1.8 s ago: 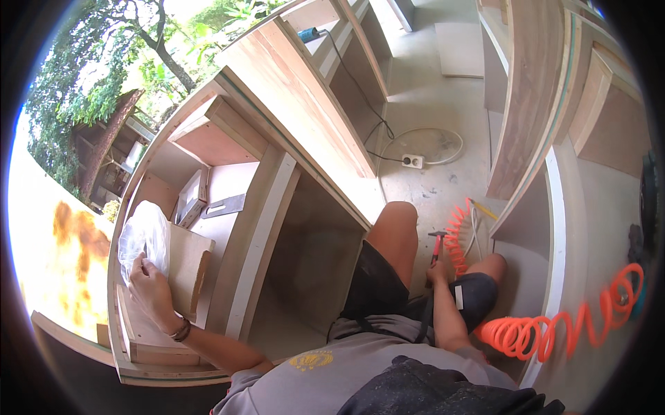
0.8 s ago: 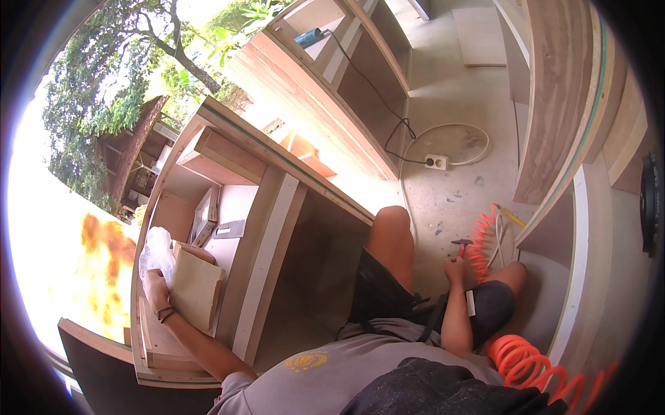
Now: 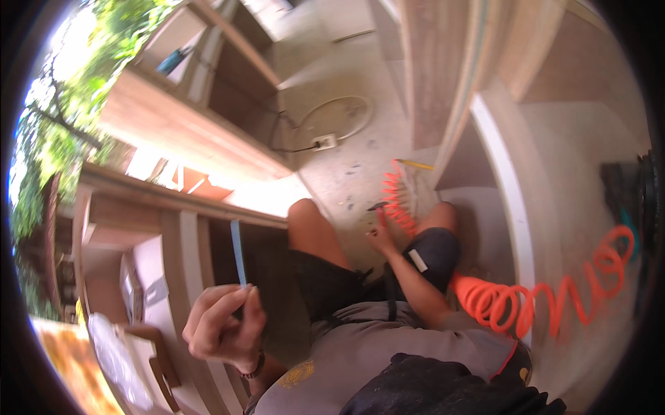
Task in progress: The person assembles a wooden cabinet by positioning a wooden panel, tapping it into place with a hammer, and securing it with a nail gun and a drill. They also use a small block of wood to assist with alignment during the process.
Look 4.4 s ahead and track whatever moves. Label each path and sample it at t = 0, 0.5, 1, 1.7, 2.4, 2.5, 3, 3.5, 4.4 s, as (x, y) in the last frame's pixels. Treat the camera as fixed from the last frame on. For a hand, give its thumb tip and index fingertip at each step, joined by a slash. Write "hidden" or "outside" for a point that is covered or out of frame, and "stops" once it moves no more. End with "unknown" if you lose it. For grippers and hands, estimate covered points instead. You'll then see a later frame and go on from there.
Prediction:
long bluish screw: (239, 255) (421, 178) (449, 205) (414, 173) (481, 104) (478, 100) (513, 110) (613, 154) (533, 106)
black and red cordless drill: (621, 187) (621, 187) hidden hidden (510, 350) (500, 318) (504, 305) (507, 390) (527, 322)
left hand: (253, 287)/(236, 289) (401, 197)/(422, 183) (441, 218)/(452, 223) (425, 197)/(436, 204) (498, 120)/(520, 138) (494, 113)/(518, 130) (536, 128)/(548, 157) (612, 192)/(606, 211) (558, 120)/(568, 136)
right hand: (367, 233)/(370, 231) (376, 350)/(378, 320) unknown

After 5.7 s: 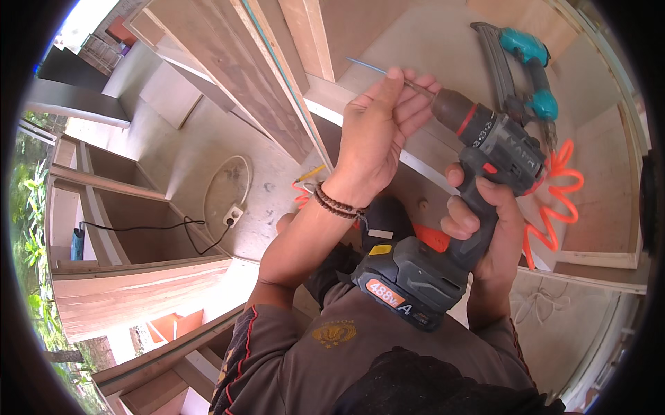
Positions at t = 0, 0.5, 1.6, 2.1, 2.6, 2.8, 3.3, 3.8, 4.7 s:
black and red cordless drill: (473, 197) (477, 195) (468, 186) (460, 185) (460, 178) (457, 179) (453, 180) (455, 177) (461, 176)
left hand: (391, 69)/(416, 76) (392, 71)/(415, 76) (381, 68)/(402, 70) (323, 96)/(298, 82) (334, 24)/outside (322, 26)/outside (311, 25)/outside (304, 35)/outside (310, 35)/outside
right hand: (487, 180)/(469, 162) (490, 180)/(469, 159) (476, 178)/(455, 179) (466, 183)/(446, 160) (456, 183)/(445, 154) (452, 184)/(437, 155) (444, 187)/(432, 150) (446, 187)/(434, 148) (453, 185)/(435, 154)

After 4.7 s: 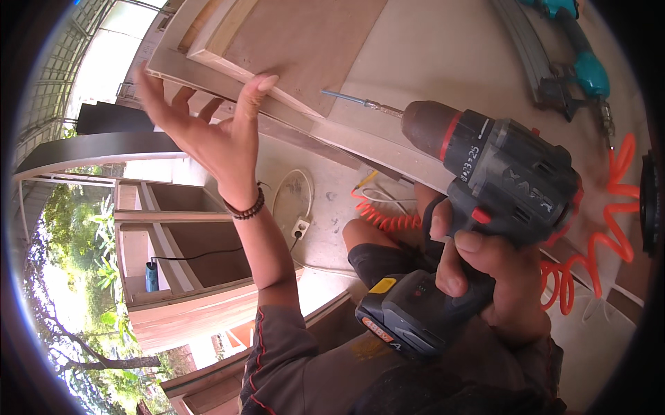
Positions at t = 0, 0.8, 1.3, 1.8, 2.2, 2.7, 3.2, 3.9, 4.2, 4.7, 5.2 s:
long bluish screw: (345, 98) (360, 92) (359, 90) (355, 87) (351, 86) (346, 87) (333, 90) (332, 90) (331, 90) (336, 94) (338, 91)
black and red cordless drill: (480, 218) (482, 212) (478, 208) (469, 199) (460, 192) (444, 186) (439, 177) (448, 177) (442, 179) (450, 183) (466, 194)
left hand: (281, 78)/(150, 71) (312, 65)/(220, 61) (307, 61)/(221, 61) (309, 62)/(222, 59) (310, 60)/(221, 57) (313, 66)/(221, 59) (325, 76)/(213, 65) (298, 41)/(198, 32) (301, 35)/(197, 27) (297, 42)/(196, 24) (305, 40)/(208, 16)
right hand: (463, 239)/(452, 186) (474, 251)/(466, 228) (473, 253)/(461, 233) (459, 244)/(448, 232) (449, 239)/(438, 226) (433, 225)/(427, 208) (426, 210)/(409, 169) (420, 181)/(417, 177) (428, 166)/(424, 189) (434, 175)/(429, 198) (450, 182)/(447, 179)

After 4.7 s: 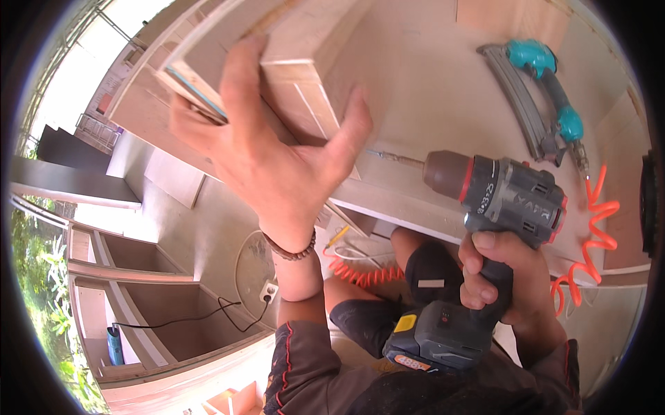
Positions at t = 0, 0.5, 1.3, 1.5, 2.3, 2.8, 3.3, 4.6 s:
long bluish screw: (375, 153) (380, 144) (388, 131) (390, 128) (372, 145) (366, 146) (373, 143) hidden
black and red cordless drill: (494, 233) (500, 238) (503, 239) (496, 234) (502, 234) (500, 233) (494, 237) (460, 252)
left hand: (352, 90)/(253, 26) (358, 89)/(266, 23) (340, 87)/(249, 40) (353, 90)/(260, 36) (368, 85)/(199, 52) (354, 85)/(214, 81) (358, 85)/(221, 78) (350, 103)/(223, 92)
right hand: (480, 230)/(474, 250) (486, 233)/(476, 230) (485, 231)/(482, 215) (474, 236)/(476, 216) (482, 239)/(472, 237) (482, 234)/(483, 248) (473, 231)/(474, 239) (441, 241)/(430, 234)

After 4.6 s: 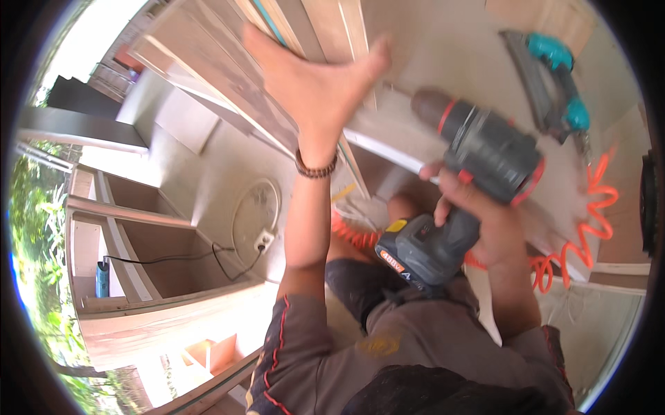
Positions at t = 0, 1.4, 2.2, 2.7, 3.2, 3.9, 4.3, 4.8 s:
black and red cordless drill: (465, 187) (336, 230) (366, 264) stops
left hand: (379, 46)/(269, 17) (381, 20)/outside (275, 209)/(269, 210) (289, 204)/(273, 200) (291, 279)/(303, 272) (316, 311)/(317, 306) (320, 310)/(325, 301) (307, 293)/(309, 294)
right hand: (448, 176)/(438, 172) (343, 249)/(337, 216) (370, 299)/(375, 252) (356, 221)/(350, 207) (424, 199)/(428, 198) (422, 206)/(426, 205) stops

